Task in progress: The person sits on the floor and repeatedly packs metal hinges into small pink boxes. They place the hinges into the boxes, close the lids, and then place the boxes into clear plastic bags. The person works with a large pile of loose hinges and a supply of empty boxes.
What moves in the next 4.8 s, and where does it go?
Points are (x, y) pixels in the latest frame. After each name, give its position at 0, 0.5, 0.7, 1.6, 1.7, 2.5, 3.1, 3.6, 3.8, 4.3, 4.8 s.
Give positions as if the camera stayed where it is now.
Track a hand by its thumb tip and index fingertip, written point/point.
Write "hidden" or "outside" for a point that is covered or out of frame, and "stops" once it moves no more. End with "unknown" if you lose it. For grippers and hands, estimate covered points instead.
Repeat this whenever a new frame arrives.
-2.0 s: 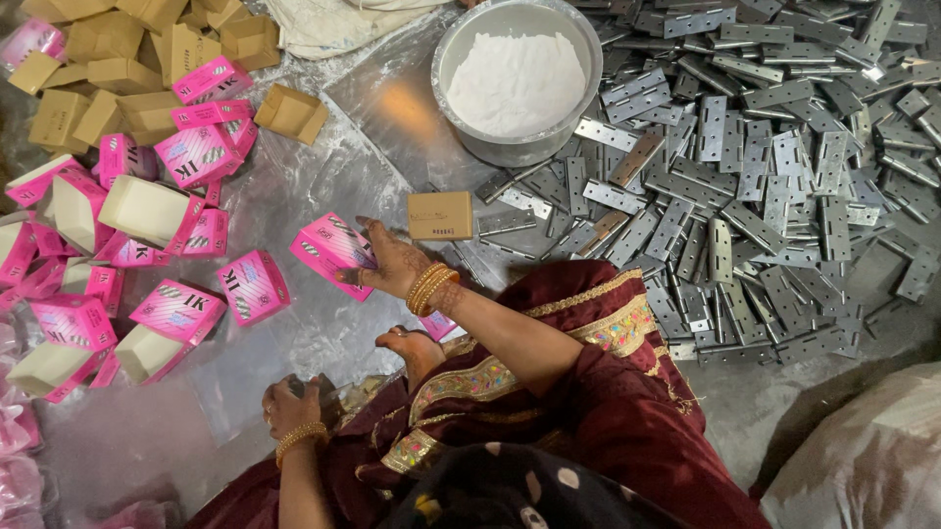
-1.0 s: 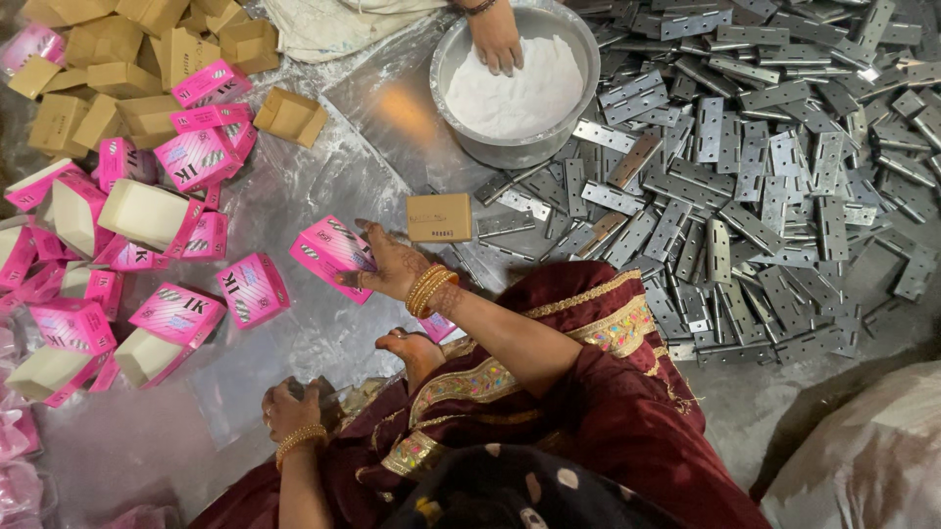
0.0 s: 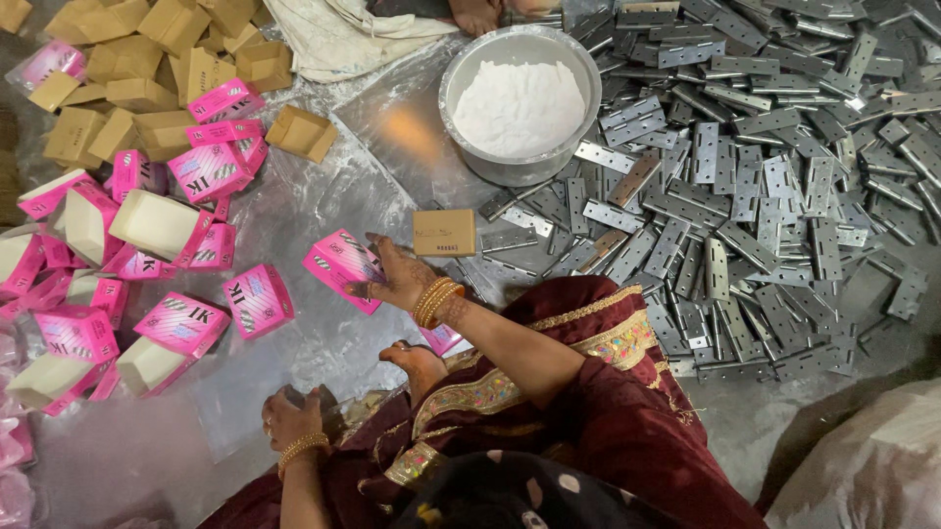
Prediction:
pink IK box: (344, 269) (349, 271) (352, 267) (346, 265) (346, 265) (422, 200) (529, 160) (477, 180) (450, 191) (401, 271) (378, 326)
brown cardboard tray of hinges: hidden hidden hidden hidden hidden hidden (364, 262) (368, 272) (370, 293) (372, 325) (347, 356)
left hand: (316, 392)/(284, 389) (307, 388)/(275, 386) (307, 381)/(275, 379) (308, 381)/(281, 379) (309, 382)/(280, 379) (322, 396)/(296, 391) (371, 351)/(338, 330) (384, 306)/(341, 263) (382, 323)/(348, 289) (384, 353)/(349, 316) (350, 378)/(329, 359)
right hand: (354, 295)/(372, 233) (355, 293)/(378, 236) (358, 290)/(379, 234) (352, 287)/(375, 230) (352, 288)/(374, 229) (424, 215)/(451, 181) (538, 171)/(535, 161) (489, 184)/(485, 183) (459, 197)/(456, 195) (412, 284)/(413, 234) (406, 344)/(369, 296)

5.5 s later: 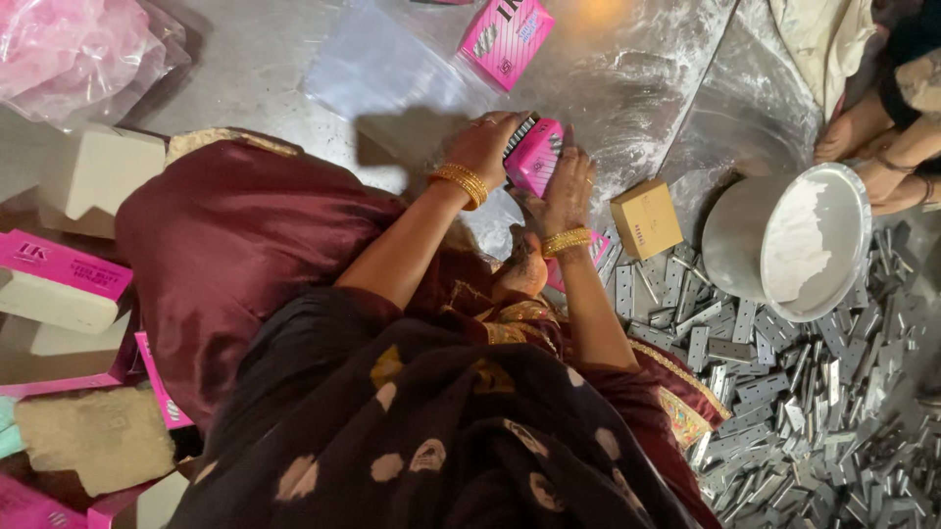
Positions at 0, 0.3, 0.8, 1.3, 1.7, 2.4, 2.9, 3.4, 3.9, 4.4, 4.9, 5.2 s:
pink IK box: (535, 156) (533, 143) (542, 151) (546, 152) (545, 159) (546, 160) (539, 159) (541, 158) (548, 163) (550, 156) (573, 167) (573, 167)
left hand: (500, 151)/(524, 114) (503, 152)/(518, 123) (502, 160)/(521, 130) (506, 162)/(509, 146) (500, 152)/(507, 147) (499, 147)/(505, 145) (492, 137)/(495, 131) (508, 162)/(510, 138) (494, 133)/(495, 112) (486, 124)/(495, 103) (492, 117)/(496, 101) (482, 134)/(481, 120)
right hand: (514, 192)/(576, 126) (503, 165)/(576, 91) (500, 166)/(580, 86) (489, 173)/(563, 95) (496, 172)/(549, 99) (500, 173)/(535, 108) (507, 160)/(516, 120) (510, 183)/(535, 120) (519, 154)/(533, 115) (521, 179)/(577, 139) (584, 222)/(623, 191) (625, 237)/(648, 212)

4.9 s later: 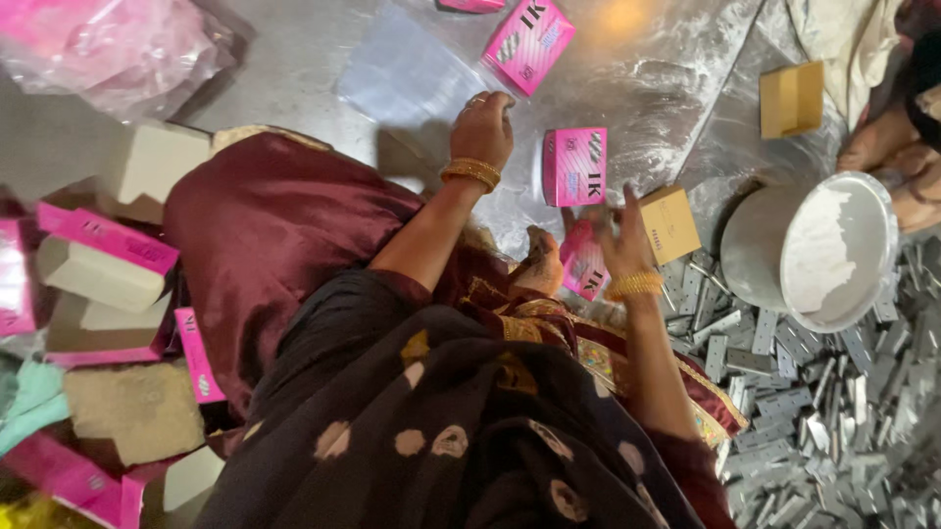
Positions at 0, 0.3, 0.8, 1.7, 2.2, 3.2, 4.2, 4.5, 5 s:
clear plastic bag: hidden (456, 97) (483, 106) (638, 194) (665, 188) (686, 211) (681, 222) (686, 221) (652, 230)
left hand: (503, 115)/(506, 100) (494, 133)/(492, 119) (506, 129)/(503, 128) (675, 148)/(660, 164) (692, 167)/(640, 173) (702, 196)/(691, 170) (708, 211)/(674, 193) (714, 199)/(678, 186) (699, 179)/(674, 181)
right hand: (593, 218)/(633, 188) (636, 234)/(659, 209) (630, 229)/(651, 196) (665, 191)/(671, 181) (681, 196)/(683, 180) (718, 211)/(731, 204) (709, 215)/(717, 208) (704, 221)/(720, 194) (681, 207)/(683, 195)

